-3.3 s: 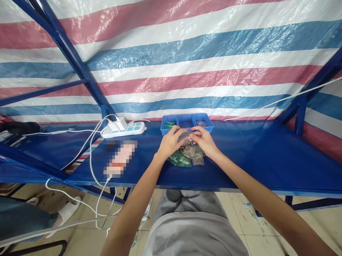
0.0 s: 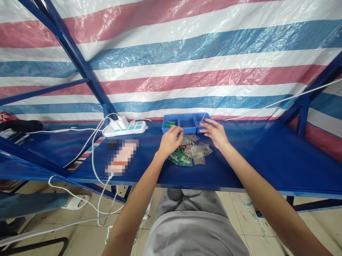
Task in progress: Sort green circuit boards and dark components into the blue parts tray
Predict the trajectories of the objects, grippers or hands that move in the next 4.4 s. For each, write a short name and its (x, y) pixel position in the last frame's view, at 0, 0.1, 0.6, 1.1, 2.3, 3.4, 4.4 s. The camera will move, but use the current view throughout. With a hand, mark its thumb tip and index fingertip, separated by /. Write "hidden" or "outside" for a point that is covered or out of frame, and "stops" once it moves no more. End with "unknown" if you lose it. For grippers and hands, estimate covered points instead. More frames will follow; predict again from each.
small clear plastic parts bag: (196, 127) (198, 126) (203, 123) stops
small dark component: hidden hidden hidden (192, 141) (188, 137) stops
left hand: (182, 133)/(184, 132) (182, 133)/(183, 132) (181, 134)/(183, 133) (181, 134)/(183, 133) (188, 138)/(188, 137) (185, 135)/(188, 134) (188, 136)/(190, 134)
right hand: (205, 124)/(203, 121) (203, 126)/(202, 123) (193, 141)/(192, 144) (195, 141)/(191, 143) (191, 138)/(188, 139) stops

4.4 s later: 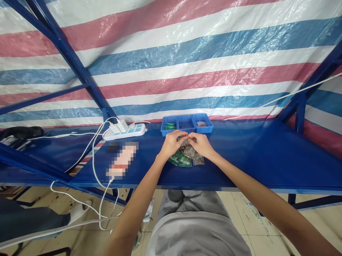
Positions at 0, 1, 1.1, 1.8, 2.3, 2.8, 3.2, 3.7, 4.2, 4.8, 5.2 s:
left hand: (187, 137)/(189, 135) (185, 136)/(189, 135) (185, 136)/(189, 134) (189, 139)/(188, 138) (187, 139)/(187, 135) (179, 137)/(182, 135) (180, 138)/(183, 136) (186, 141)/(185, 140) (184, 136)/(185, 137) stops

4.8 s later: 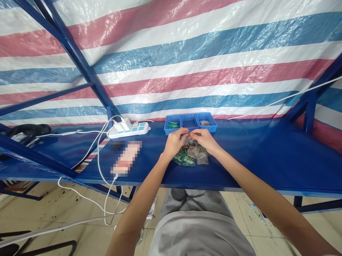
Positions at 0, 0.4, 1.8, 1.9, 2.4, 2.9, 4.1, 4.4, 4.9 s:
small dark component: (189, 133) (190, 132) (191, 124) (190, 120) hidden hidden hidden hidden hidden
right hand: (190, 134)/(188, 137) (189, 134)/(188, 137) (190, 121)/(190, 124) (190, 117)/(190, 120) (195, 140)/(193, 142) (196, 141)/(194, 143) (191, 136)/(189, 139) (192, 136)/(190, 138) (193, 137)/(190, 141)

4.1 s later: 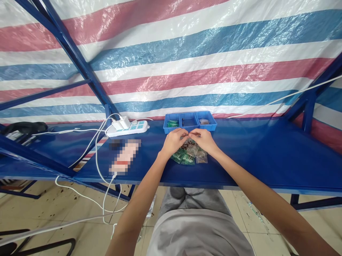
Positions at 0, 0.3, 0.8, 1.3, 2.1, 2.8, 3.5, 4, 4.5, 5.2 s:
small dark component: (189, 135) (189, 134) (190, 133) (190, 132) (189, 131) (189, 133) (191, 132) (188, 124) stops
green circuit board in clear bag: hidden hidden hidden hidden hidden hidden hidden (178, 145) (178, 138) (177, 137)
left hand: (189, 136)/(188, 136) (189, 137)/(189, 136) (188, 133)/(191, 133) (189, 134)/(191, 132) (188, 133)/(189, 136) (188, 135)/(188, 133) (187, 133)/(187, 131) (179, 134)/(181, 132) (178, 140)/(180, 135) (175, 137)/(177, 132)
right hand: (190, 135)/(188, 137) (191, 134)/(189, 137) (192, 136)/(189, 140) (190, 131)/(190, 138) (191, 133)/(189, 132) (188, 134)/(190, 134) (190, 131)/(191, 131) (194, 132)/(192, 134) (187, 144)/(183, 146) (186, 142)/(188, 149)

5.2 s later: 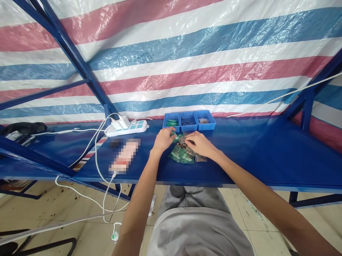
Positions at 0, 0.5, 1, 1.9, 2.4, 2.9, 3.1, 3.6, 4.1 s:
green circuit board in clear bag: (176, 137) (181, 134) (183, 136) (185, 131) (187, 132) (186, 127) (187, 127) (191, 127) (197, 125)
left hand: (174, 136)/(177, 131) (180, 128)/(179, 127) (183, 129)/(183, 132) (180, 129)/(180, 131) (187, 139)/(187, 130) (184, 132)/(184, 125) (185, 134)/(185, 122) (191, 131)/(188, 122) (197, 132)/(197, 125)
right hand: (186, 141)/(187, 149) (187, 139)/(183, 129) (189, 136)/(185, 135) (189, 132)/(193, 139) (191, 130)/(193, 136) (192, 130)/(189, 130) (194, 132)/(191, 128) (194, 129)/(195, 128) (196, 127)/(199, 132)

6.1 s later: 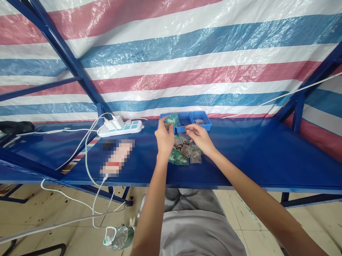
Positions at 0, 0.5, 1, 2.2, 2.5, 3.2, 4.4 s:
small dark component: hidden hidden (187, 141) (185, 134) stops
left hand: (172, 125)/(169, 117) (167, 123)/(168, 120) (177, 135)/(180, 133) (185, 136)/(185, 136) (184, 137)/(185, 136) (184, 134)/(186, 135) (184, 135)/(186, 132)
right hand: (187, 131)/(184, 130) (187, 142)/(186, 143) (189, 142)/(188, 145) (188, 135)/(186, 134) (187, 136)/(185, 134) (186, 137)/(186, 138) (186, 135)/(185, 139)

